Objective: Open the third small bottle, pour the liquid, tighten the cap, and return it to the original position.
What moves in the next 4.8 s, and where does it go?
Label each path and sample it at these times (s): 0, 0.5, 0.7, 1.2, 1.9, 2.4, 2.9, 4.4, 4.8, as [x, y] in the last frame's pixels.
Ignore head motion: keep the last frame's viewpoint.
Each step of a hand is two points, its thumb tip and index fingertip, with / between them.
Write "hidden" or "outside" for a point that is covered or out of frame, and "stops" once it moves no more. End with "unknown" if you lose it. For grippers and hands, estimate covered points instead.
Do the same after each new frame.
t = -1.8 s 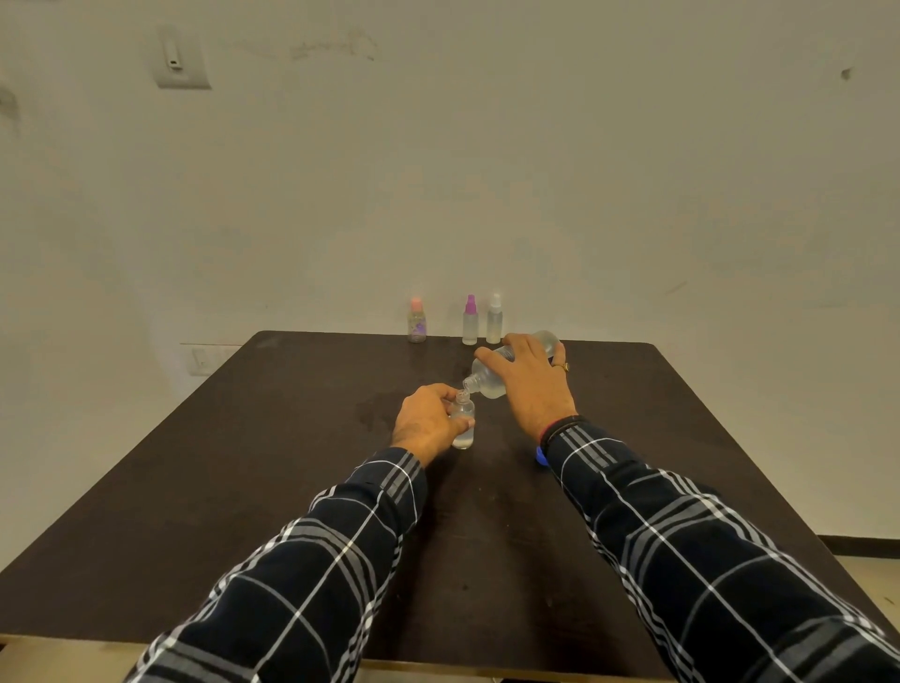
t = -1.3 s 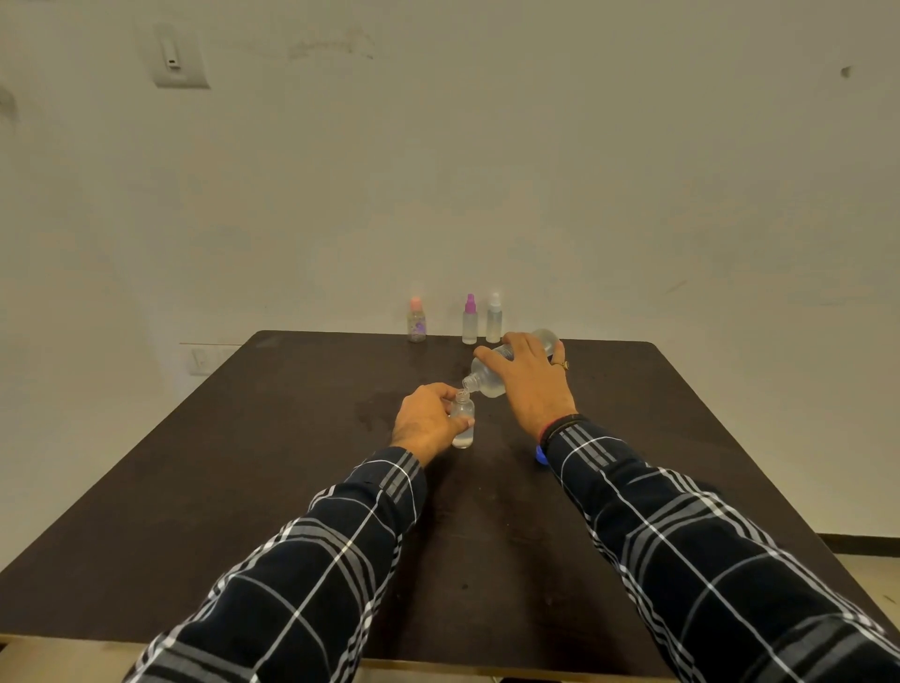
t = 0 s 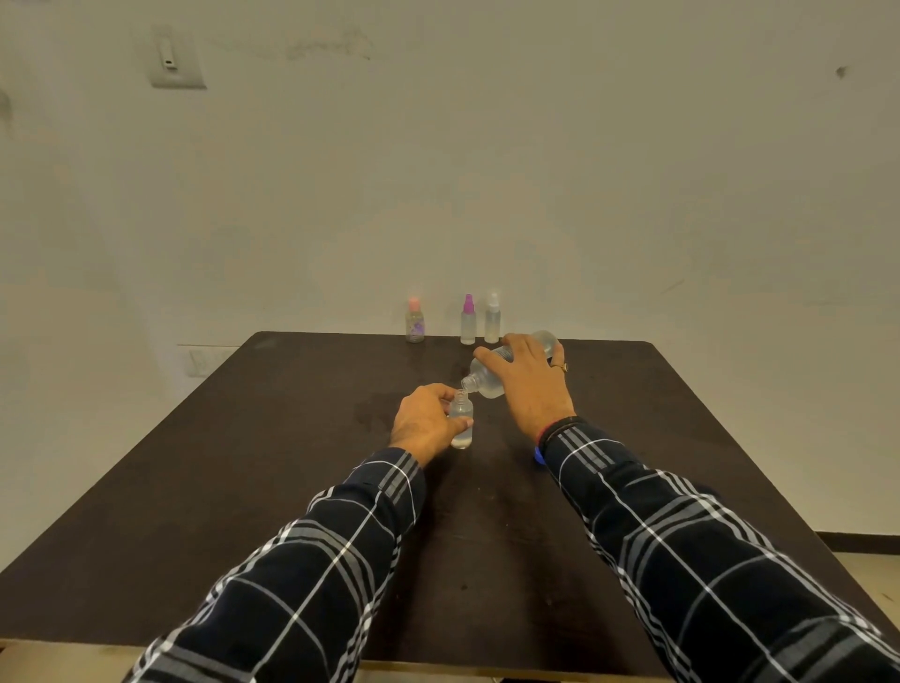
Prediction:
large clear bottle with blue label: [510, 363] [509, 379] [516, 387] stops
pink spray cap with dip tube: hidden hidden hidden hidden [415, 445] [420, 357] [452, 378] [459, 393] [461, 394]
left hand: [469, 422]/[457, 396] [469, 423]/[458, 397] [469, 423]/[456, 396] [470, 423]/[455, 394] [417, 441]/[415, 435] [419, 353]/[431, 351] [448, 371]/[461, 365] [464, 389]/[458, 392] [461, 391]/[468, 396]
right hand: [503, 390]/[481, 349] [493, 402]/[501, 354] [500, 392]/[518, 353] [519, 394]/[552, 372] [506, 400]/[508, 402] [516, 391]/[561, 366] [507, 392]/[536, 355] stops

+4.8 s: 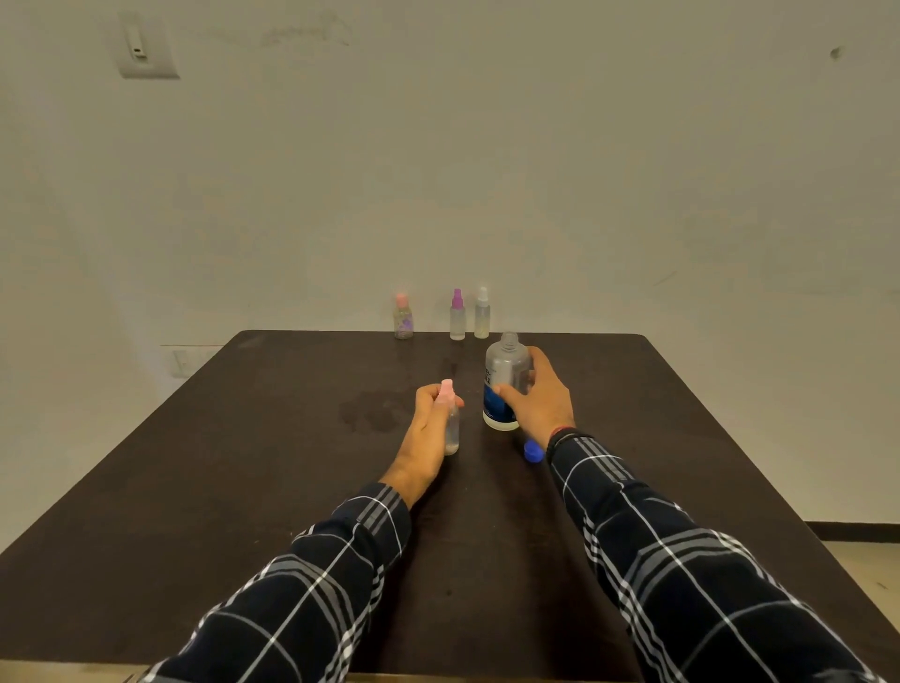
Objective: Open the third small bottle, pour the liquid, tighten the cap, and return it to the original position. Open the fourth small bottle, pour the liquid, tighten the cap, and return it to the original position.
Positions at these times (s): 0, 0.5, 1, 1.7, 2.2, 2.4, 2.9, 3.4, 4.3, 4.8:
large clear bottle with blue label: [505, 383] [505, 383] [505, 384] [505, 383] [506, 380] [505, 374] [497, 366] [498, 367] [494, 366] [490, 368]
small clear spray bottle: [450, 428] [449, 431] [452, 434] [446, 432] [427, 365] [423, 340] [436, 323] stops
pink spray cap with dip tube: [447, 391] [447, 394] [451, 397] [443, 397] [430, 334] [423, 311] [434, 298] stops
left hand: [447, 389]/[454, 394] [445, 390]/[455, 397] [445, 390]/[460, 397] [448, 397]/[443, 397] [434, 360]/[426, 337] [428, 333]/[419, 319] [441, 313]/[433, 305] [440, 314]/[427, 291] [408, 316]/[396, 292] [410, 328]/[400, 317]

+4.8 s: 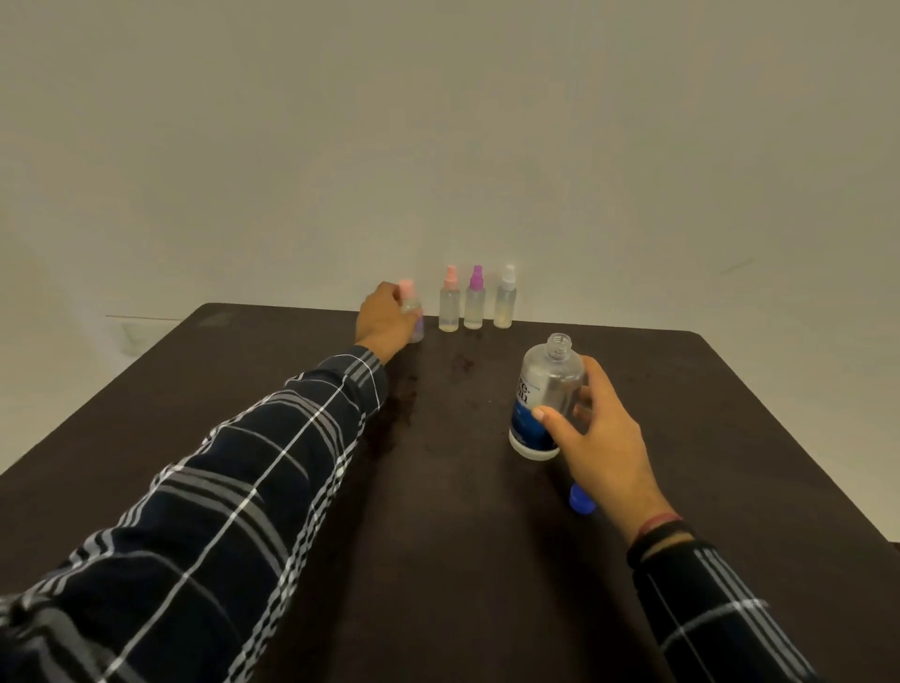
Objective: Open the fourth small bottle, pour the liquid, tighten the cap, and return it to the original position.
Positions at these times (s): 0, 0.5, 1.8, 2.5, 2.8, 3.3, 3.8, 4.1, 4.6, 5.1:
large clear bottle with blue label: [544, 399] [558, 421] [558, 421] [558, 421] [558, 421] [558, 421] [558, 421] [558, 421] [558, 421] [535, 425]
small bottle with purple label: [412, 321] [415, 447] [434, 497] [434, 498] [435, 498] [434, 497] [434, 493] stops
pink screw cap: [406, 289] [413, 394] [434, 446] [435, 438] [433, 443] [433, 448] [450, 420] [499, 495] stops
left hand: [416, 314]/[404, 299] [420, 437]/[407, 390] [435, 489]/[433, 448] [436, 487]/[433, 450] [434, 487]/[431, 455] [439, 489]/[432, 449] [436, 490]/[430, 448] stops
right hand: [536, 410]/[566, 353] [553, 418]/[612, 390] [422, 456]/[450, 407] [425, 443]/[430, 425] [409, 440]/[437, 421] [426, 467]/[403, 403] [450, 410]/[443, 399] [493, 484]/[500, 477] [552, 427]/[600, 404] [507, 424]/[537, 360]

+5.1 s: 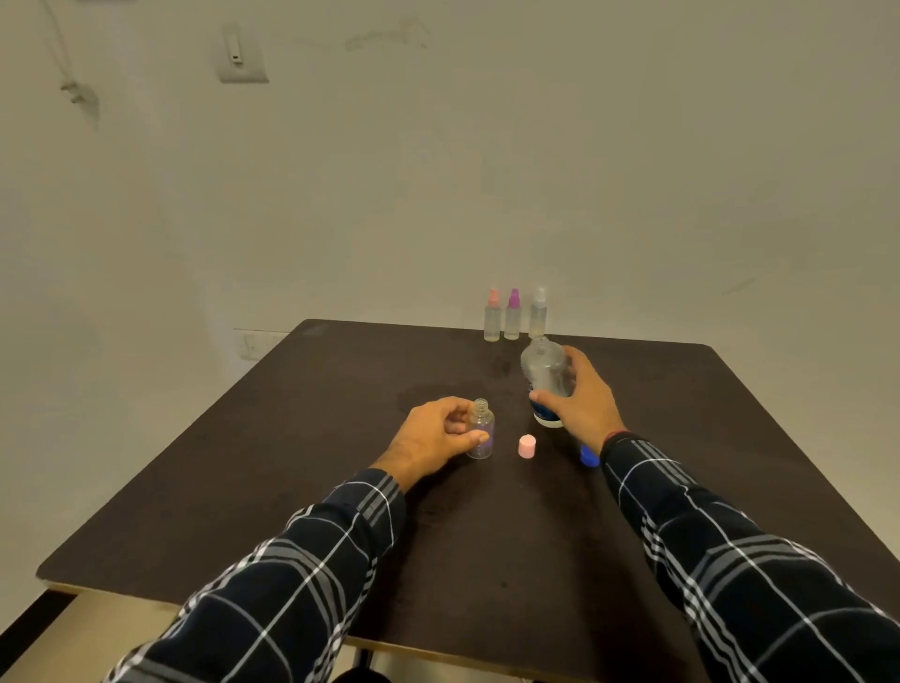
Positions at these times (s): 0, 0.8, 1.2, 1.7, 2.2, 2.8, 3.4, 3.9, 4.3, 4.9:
large clear bottle with blue label: [547, 382] [537, 394] [535, 388] [534, 379] [535, 375] [535, 372] stops
right hand: [532, 395]/[556, 351] [526, 410]/[513, 365] [528, 402]/[513, 362] [538, 400]/[509, 360] [537, 396]/[510, 357] [538, 395]/[508, 355] [544, 393]/[508, 355] [539, 390]/[506, 354] stops

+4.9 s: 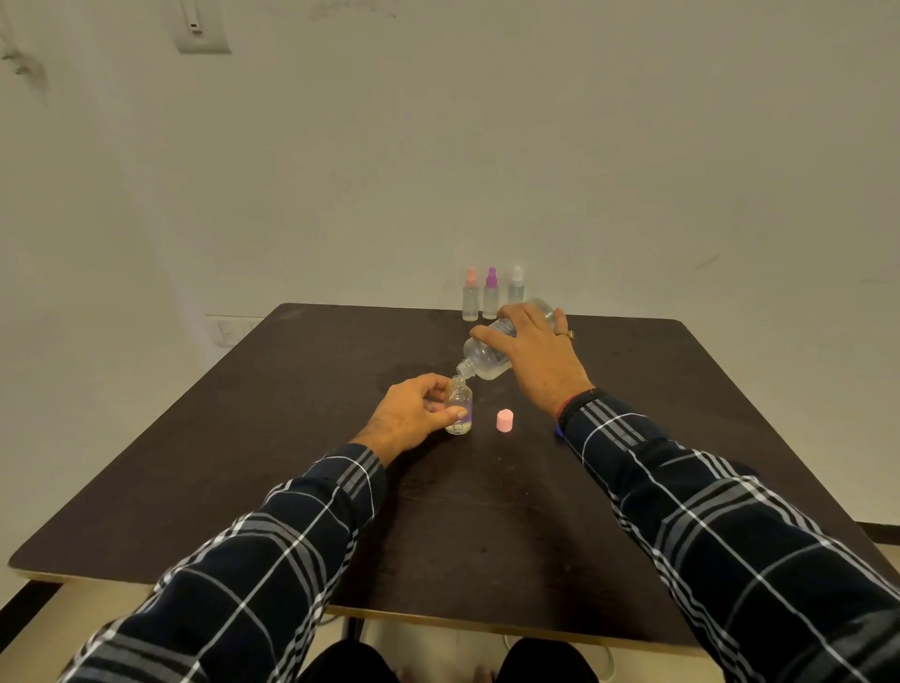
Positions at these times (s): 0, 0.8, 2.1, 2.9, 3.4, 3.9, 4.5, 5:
large clear bottle with blue label: [506, 341] [505, 338] [501, 333] [498, 330] stops

